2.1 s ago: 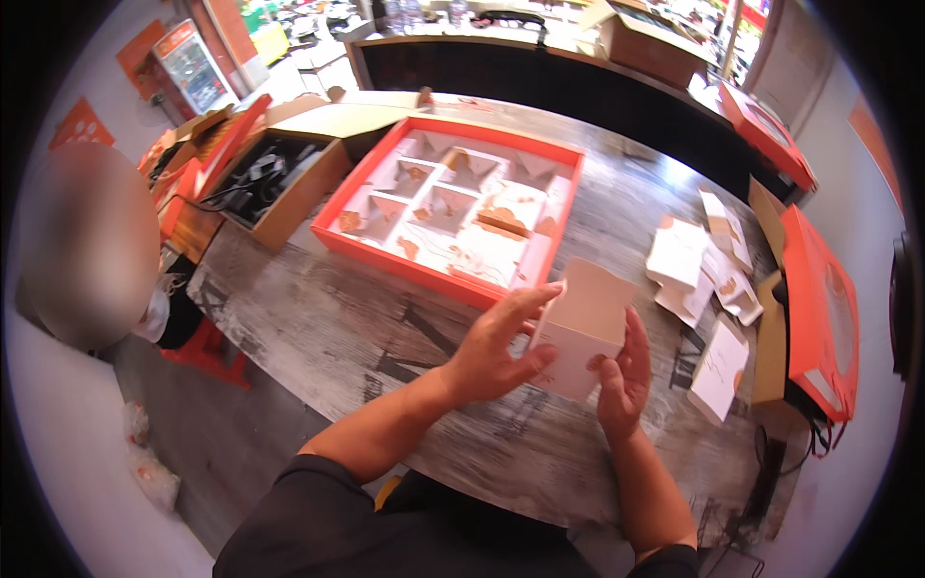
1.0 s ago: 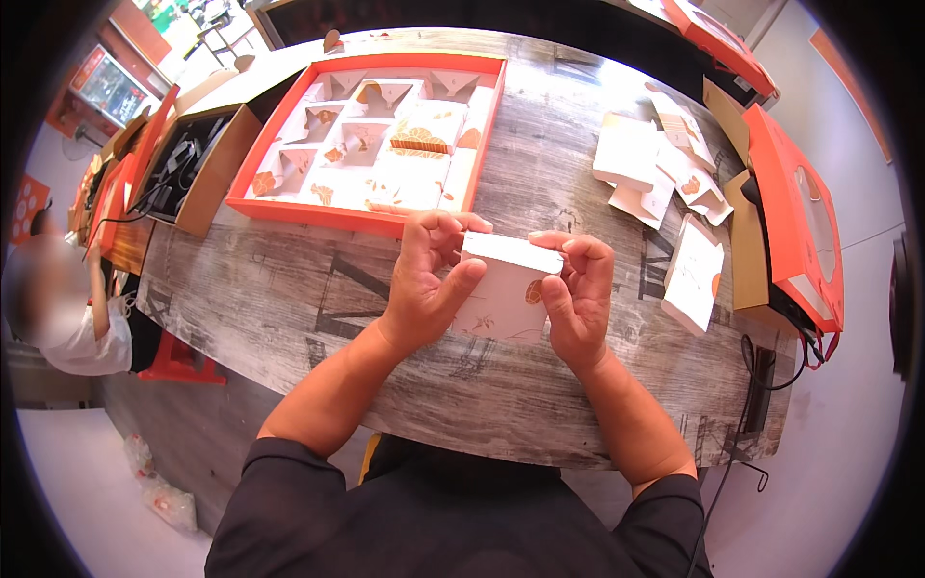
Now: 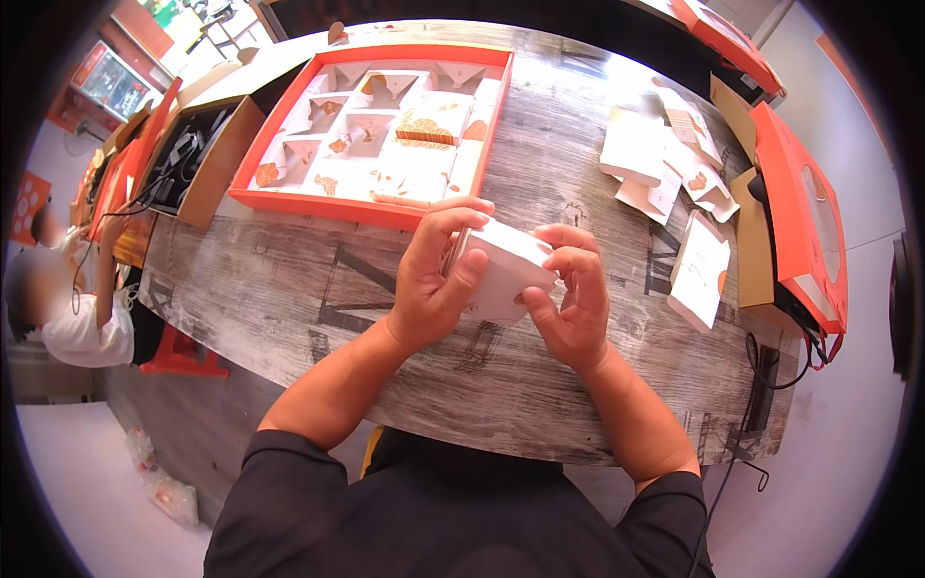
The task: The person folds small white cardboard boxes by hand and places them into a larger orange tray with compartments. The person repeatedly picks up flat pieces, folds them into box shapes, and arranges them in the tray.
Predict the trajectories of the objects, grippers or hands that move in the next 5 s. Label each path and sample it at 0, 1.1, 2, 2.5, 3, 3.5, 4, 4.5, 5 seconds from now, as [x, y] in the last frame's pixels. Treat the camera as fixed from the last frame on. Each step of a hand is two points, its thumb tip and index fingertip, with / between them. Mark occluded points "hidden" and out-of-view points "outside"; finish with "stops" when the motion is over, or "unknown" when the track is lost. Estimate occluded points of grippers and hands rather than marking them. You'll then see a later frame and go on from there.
small white box with orange seal motif: [506, 270] [523, 260] [524, 261] [527, 261] [587, 253] [525, 272] [524, 253] [512, 244] [438, 189]
left hand: [482, 254]/[482, 220] [489, 275]/[498, 264] [505, 284]/[495, 264] [508, 283]/[501, 267] [531, 341]/[527, 230] [520, 330]/[507, 229] [498, 301]/[498, 227] [499, 294]/[485, 233] [433, 226]/[397, 178]
right hand: [526, 287]/[545, 265] [541, 282]/[553, 264] [541, 278]/[547, 265] [550, 274]/[551, 225] [603, 231]/[545, 217] [573, 235]/[541, 233] [605, 261]/[563, 205] [554, 304]/[561, 202] [536, 282]/[557, 211]

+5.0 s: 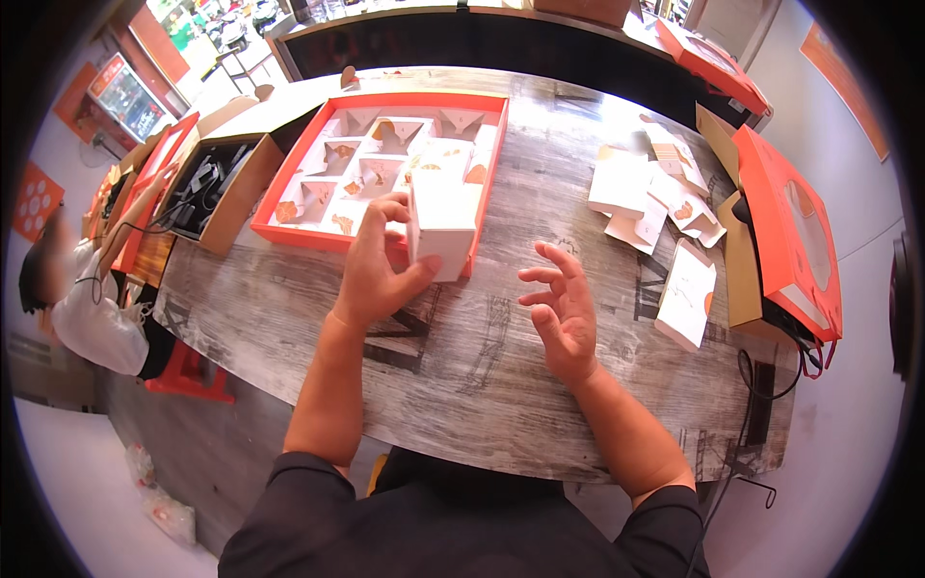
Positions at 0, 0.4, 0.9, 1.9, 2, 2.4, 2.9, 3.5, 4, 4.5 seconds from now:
small white box with orange seal motif: [441, 228] [429, 230] [459, 116] [467, 125] [468, 123] [472, 123] [472, 119] [480, 130] [473, 126] [466, 122]
left hand: [437, 261]/[405, 218] [426, 254]/[407, 204] [446, 123]/[457, 88] [458, 138]/[477, 104] [458, 136]/[477, 101] [469, 145]/[477, 106] [496, 155]/[476, 109] [491, 162]/[478, 124] [535, 144]/[533, 104] [633, 241]/[649, 220]
right hand: [528, 309]/[547, 246] [498, 321]/[495, 268] [491, 332]/[475, 278] [492, 335]/[477, 277] [492, 334]/[476, 276] [489, 334]/[474, 280] [492, 333]/[479, 285] [489, 336]/[477, 294] [488, 321]/[494, 309] [486, 321]/[486, 290]

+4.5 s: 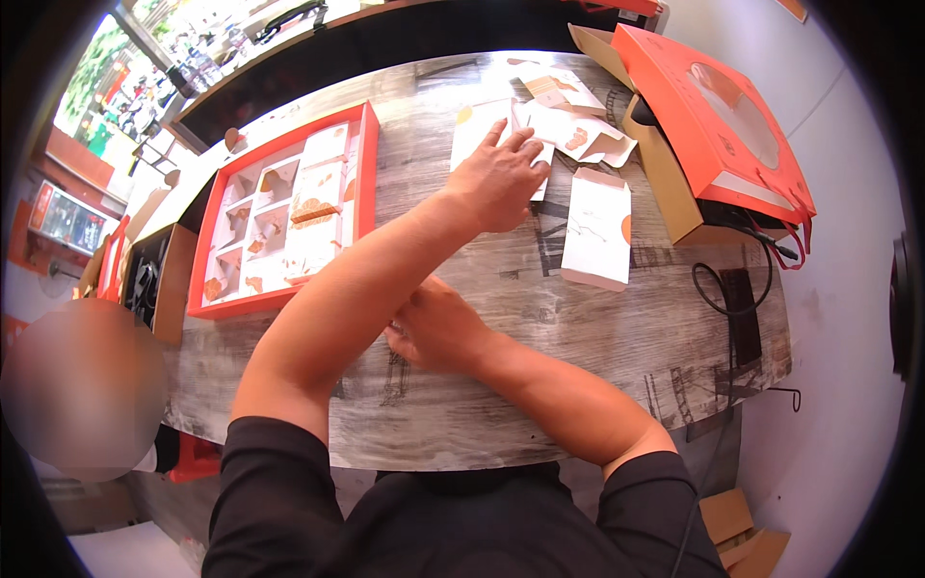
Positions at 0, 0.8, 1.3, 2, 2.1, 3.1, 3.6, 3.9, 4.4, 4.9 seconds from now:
small white box with orange floral print: [538, 173] [497, 152] [347, 217] [423, 227] [420, 228] [399, 286] [403, 308] [405, 314] stops
left hand: [527, 194]/[538, 165] [521, 148]/[512, 144] [306, 269]/[307, 262] [424, 348]/[403, 324] [423, 347]/[399, 319] [376, 300]/[355, 239] [380, 290]/[361, 273] [382, 291]/[365, 276] [374, 289]/[359, 267] [383, 284]/[367, 253]
right hand: [392, 330]/[380, 300] [401, 332]/[383, 298] [404, 302]/[408, 235] [448, 270]/[419, 214] [442, 271]/[424, 210] [443, 268]/[443, 206] [439, 286]/[428, 232] [443, 280]/[436, 252] [440, 273]/[443, 239] [440, 266]/[439, 258]

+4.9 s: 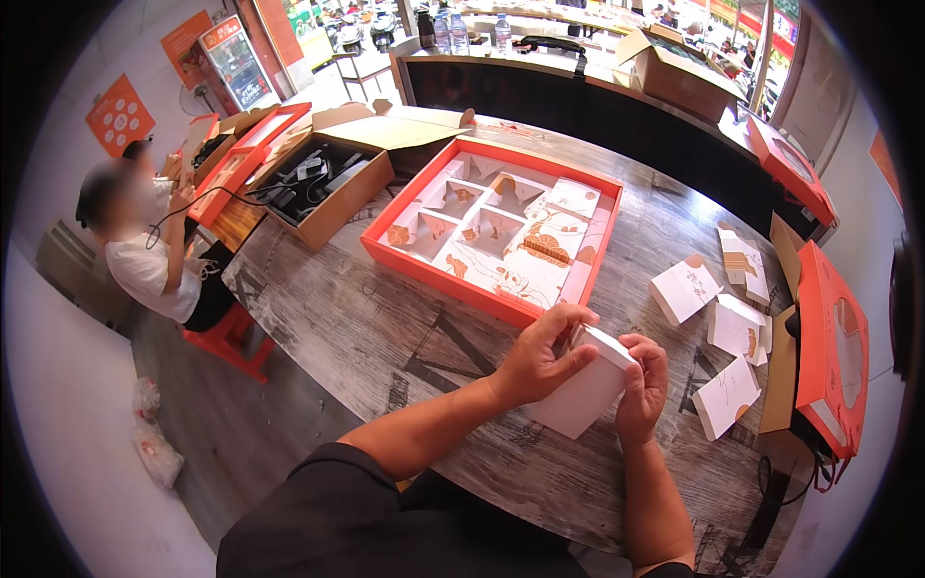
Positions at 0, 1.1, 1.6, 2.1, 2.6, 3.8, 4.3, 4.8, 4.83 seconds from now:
small white box with orange floral print: [585, 381] [575, 384] [570, 383] [576, 388] [603, 399] [612, 348] [593, 376] stops
left hand: [596, 352]/[593, 320] [587, 348]/[591, 320] [575, 348]/[580, 327] [584, 352]/[589, 336] [579, 362]/[606, 341] [590, 358]/[594, 301] [582, 356]/[578, 337] [584, 344]/[587, 312] [584, 344]/[588, 314]
right hand: [632, 363]/[631, 356] [622, 371]/[627, 365] [601, 379]/[617, 365] [613, 372]/[622, 360] [633, 352]/[626, 349] [627, 380]/[652, 330] [625, 387]/[622, 354] [634, 380]/[640, 347] [634, 380]/[639, 346]

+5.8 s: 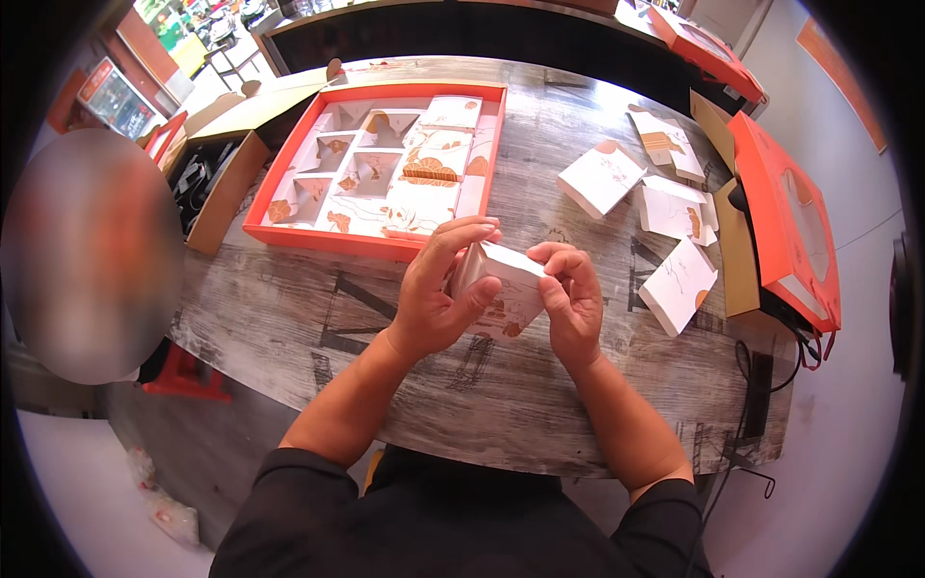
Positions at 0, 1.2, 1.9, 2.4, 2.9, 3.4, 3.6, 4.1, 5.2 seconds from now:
small white box with orange floral print: [502, 289] [503, 296] [505, 261] [536, 272] [523, 252] [512, 254] [508, 253] [396, 141] [374, 174]
left hand: [495, 280]/[491, 226] [477, 265]/[490, 259] [487, 273]/[470, 213] [492, 283]/[489, 258] [516, 305]/[493, 221] [492, 291]/[499, 223] [483, 289]/[499, 232] [370, 170]/[377, 121] [355, 180]/[378, 142]
right hand: [542, 281]/[547, 274] [537, 283]/[540, 255] [532, 287]/[568, 223] [587, 253]/[571, 237] [546, 286]/[577, 266] [500, 313]/[547, 286] [499, 311]/[541, 285] [478, 319]/[502, 287] [474, 319]/[489, 288]

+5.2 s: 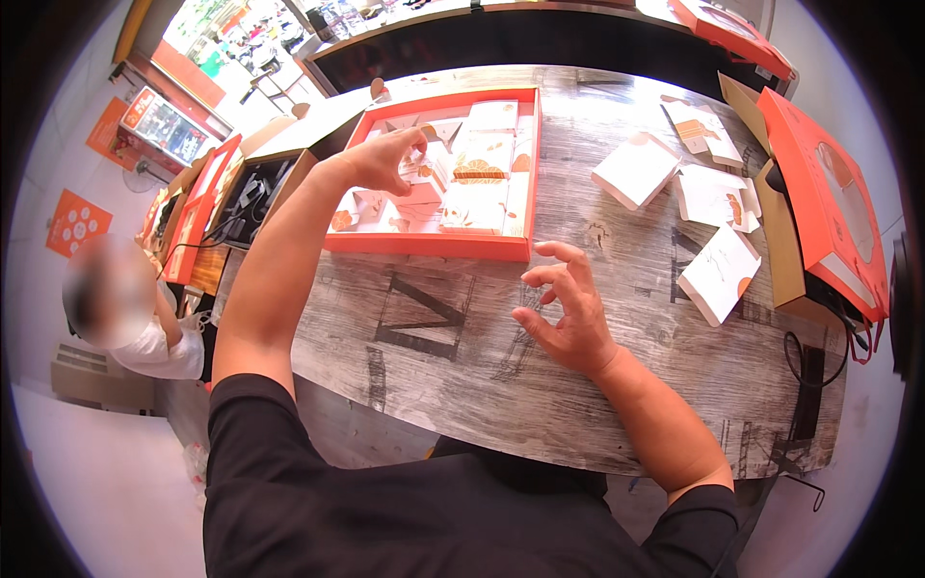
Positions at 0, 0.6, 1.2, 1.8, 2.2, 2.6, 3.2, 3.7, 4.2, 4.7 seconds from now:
white carton with orange-striped side: [636, 171] [636, 171] [636, 171] [636, 171] [636, 171] [636, 171] [650, 169] [626, 166] [570, 168] [539, 199]
left hand: [405, 189]/[424, 152] [410, 192]/[425, 158] [410, 196]/[424, 161] [412, 198]/[431, 164] [416, 206]/[430, 168] [458, 167]/[464, 138] [652, 195]/[639, 137] [615, 181]/[603, 129] [533, 211]/[518, 161] [501, 262]/[513, 207]
right hand: [517, 312]/[529, 281] [514, 320]/[522, 286] [514, 322]/[521, 288] [513, 323]/[520, 287] [512, 324]/[517, 289] [511, 320]/[518, 302] [511, 317]/[513, 304] [513, 316]/[513, 301] [516, 303]/[522, 289] [560, 273]/[574, 239]

